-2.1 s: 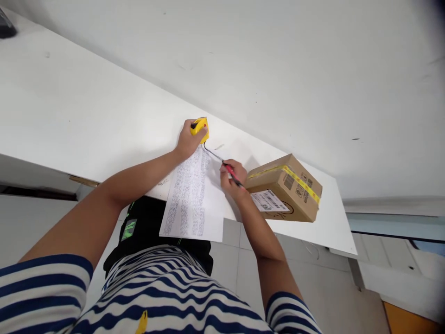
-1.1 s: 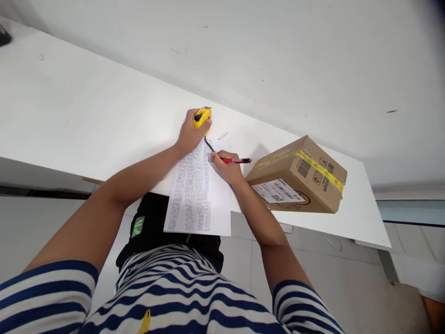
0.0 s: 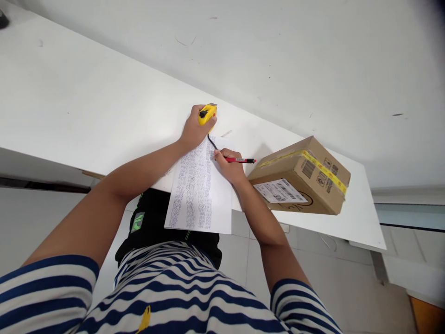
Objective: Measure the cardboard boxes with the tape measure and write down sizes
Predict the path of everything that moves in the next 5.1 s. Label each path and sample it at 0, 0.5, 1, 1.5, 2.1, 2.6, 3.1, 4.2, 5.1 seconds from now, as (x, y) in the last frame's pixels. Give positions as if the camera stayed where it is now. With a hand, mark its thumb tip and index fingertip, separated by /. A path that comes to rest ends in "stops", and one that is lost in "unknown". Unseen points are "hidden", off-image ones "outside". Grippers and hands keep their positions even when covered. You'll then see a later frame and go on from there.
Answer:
yellow tape measure: (207, 114) (209, 114) (207, 114) (208, 115) (209, 115) (205, 103) (230, 97) (416, 205) (387, 193)
red pen: (235, 161) (235, 160) (236, 161) (236, 161) (238, 161) (222, 166) (201, 167) stops
left hand: (216, 118)/(207, 111) (214, 119)/(208, 112) (215, 119)/(208, 111) (215, 119)/(208, 111) (215, 119)/(208, 111) (212, 94)/(203, 93) (197, 27)/(238, 50) (324, 125)/(302, 128) (326, 148)/(298, 149)
right hand: (213, 150)/(220, 164) (213, 150)/(222, 164) (215, 149)/(227, 164) (214, 148)/(223, 165) (217, 148)/(223, 163) (213, 151)/(210, 147) (224, 159)/(262, 125) outside/(417, 201) (415, 200)/(387, 188)

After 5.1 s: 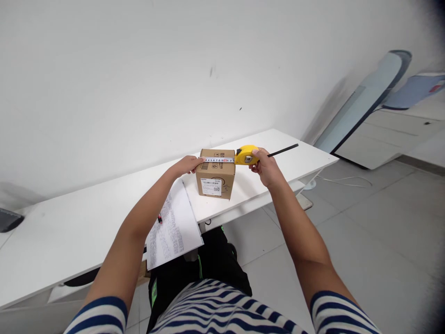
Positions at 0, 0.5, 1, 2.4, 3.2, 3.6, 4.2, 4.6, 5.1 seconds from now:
yellow tape measure: (247, 155) (250, 156) (206, 182) (208, 175) (206, 175) (238, 188) (248, 189) (215, 185) (233, 149)
cardboard box with yellow tape: (216, 173) (216, 173) (216, 173) (216, 173) (216, 173) (216, 173) (202, 174) stops
left hand: (207, 159)/(200, 168) (203, 156)/(193, 164) (221, 138)/(218, 146) (216, 133)/(219, 149) (220, 142)/(215, 147) (245, 155)/(234, 165) (187, 194)/(180, 175) (185, 172)/(192, 183) (182, 172)/(173, 181)
right hand: (252, 151)/(249, 152) (256, 151)/(255, 151) (193, 191)/(211, 167) (194, 179)/(211, 164) (195, 181)/(207, 161) (223, 195)/(243, 179) (244, 188)/(257, 191) (211, 195)/(221, 179) (230, 145)/(237, 139)

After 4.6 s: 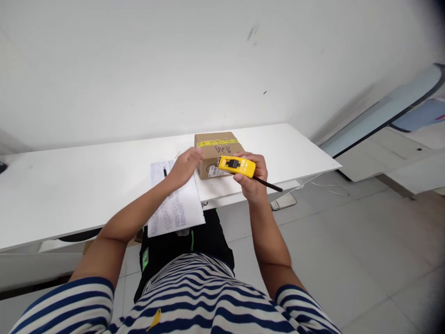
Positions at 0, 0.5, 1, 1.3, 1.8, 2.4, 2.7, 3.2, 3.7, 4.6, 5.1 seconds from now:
yellow tape measure: (236, 166) (253, 132) (250, 134) (250, 135) (252, 138) (251, 136) (250, 134) (191, 136) (152, 158) (157, 162) (157, 162)
red pen: (165, 173) (165, 173) (165, 173) (165, 173) (165, 173) (165, 173) (165, 173) (165, 173) (165, 173) (175, 172) (180, 171)
left hand: (202, 147)/(204, 160) (195, 146)/(184, 154) (208, 150)/(195, 158) (207, 144)/(194, 157) (204, 141)/(201, 131) (203, 142)/(199, 133) (202, 141)/(199, 135) (189, 144)/(187, 151) (145, 145)/(155, 153) (146, 151)/(158, 156) (148, 150)/(158, 156)
right hand: (233, 175)/(241, 161) (252, 128)/(259, 123) (244, 129)/(254, 125) (245, 132)/(256, 126) (247, 133)/(257, 129) (247, 132)/(256, 127) (247, 128)/(257, 123) (181, 141)/(181, 127) (155, 165)/(158, 156) (178, 169)/(179, 178) (176, 173)/(187, 179)

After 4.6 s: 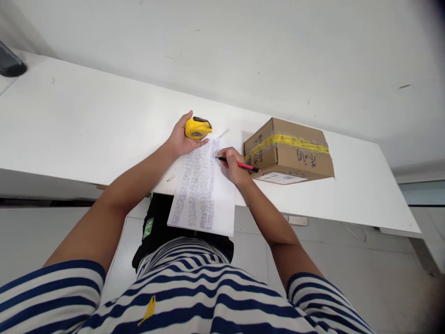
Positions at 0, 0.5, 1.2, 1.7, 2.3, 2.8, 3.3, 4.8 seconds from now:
yellow tape measure: (198, 128) (199, 129) (202, 129) (202, 129) (203, 129) (202, 130) (184, 112) (334, 174)
red pen: (238, 164) (241, 162) (244, 162) (243, 163) (244, 163) (244, 163) (208, 164) (225, 175)
left hand: (191, 108)/(203, 120) (195, 108)/(203, 121) (198, 107)/(204, 122) (197, 106)/(205, 121) (197, 106)/(205, 121) (197, 107)/(206, 121) (178, 82)/(183, 100) (341, 166)/(290, 181)
right hand: (226, 151)/(217, 160) (217, 154)/(226, 166) (219, 153)/(228, 166) (220, 152)/(229, 166) (221, 152)/(230, 166) (223, 153)/(233, 166) (209, 156)/(203, 151) (348, 187)/(343, 149)

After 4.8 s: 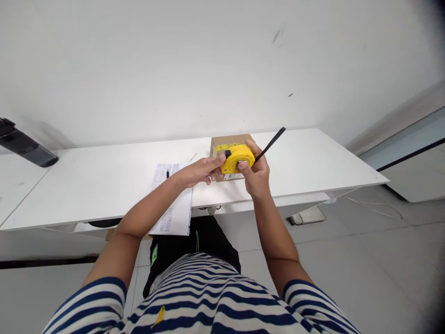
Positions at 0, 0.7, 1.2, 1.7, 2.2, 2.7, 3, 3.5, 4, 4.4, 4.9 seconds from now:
yellow tape measure: (237, 159) (249, 150) (253, 152) (279, 130) (272, 135) (273, 136) (281, 133) (254, 175) (264, 175) (250, 160) (250, 166)
left hand: (229, 153)/(225, 172) (241, 151)/(234, 162) (244, 155)/(240, 172) (206, 145)/(204, 154) (219, 146)/(213, 157) (205, 143)/(207, 151) (245, 142)/(240, 152) (269, 152)/(248, 155) (236, 108)/(231, 119) (241, 131)/(233, 136) (244, 121)/(236, 132)
right hand: (239, 162)/(241, 144) (246, 149)/(254, 143) (254, 145)/(259, 142) (271, 123)/(287, 122) (265, 130)/(279, 127) (270, 130)/(283, 127) (278, 134)/(292, 118) (242, 183)/(266, 165) (254, 178)/(276, 170) (243, 165)/(255, 153) (241, 168)/(258, 160)

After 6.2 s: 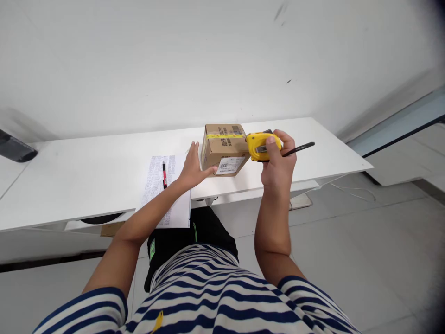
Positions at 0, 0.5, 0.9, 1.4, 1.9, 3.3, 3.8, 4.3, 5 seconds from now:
yellow tape measure: (264, 147) (245, 142) (264, 132) (262, 128) (195, 154) (161, 149) (170, 150) (173, 151) (174, 151)
red pen: (165, 174) (165, 174) (165, 174) (165, 174) hidden (185, 185) (201, 165) stops
left hand: (218, 167)/(201, 143) (238, 135)/(218, 148) (209, 136)/(200, 144) (211, 135)/(206, 143) (187, 144)/(196, 157) (173, 147)/(163, 146) (178, 146)/(172, 146) (183, 148)/(175, 149) (182, 151)/(176, 149)
right hand: (269, 138)/(272, 133) (240, 152)/(243, 130) (262, 131)/(257, 122) (261, 127)/(254, 119) (196, 167)/(185, 151) (184, 184)/(184, 177) (190, 154)/(186, 164) (183, 166)/(191, 173) (185, 165)/(192, 172)

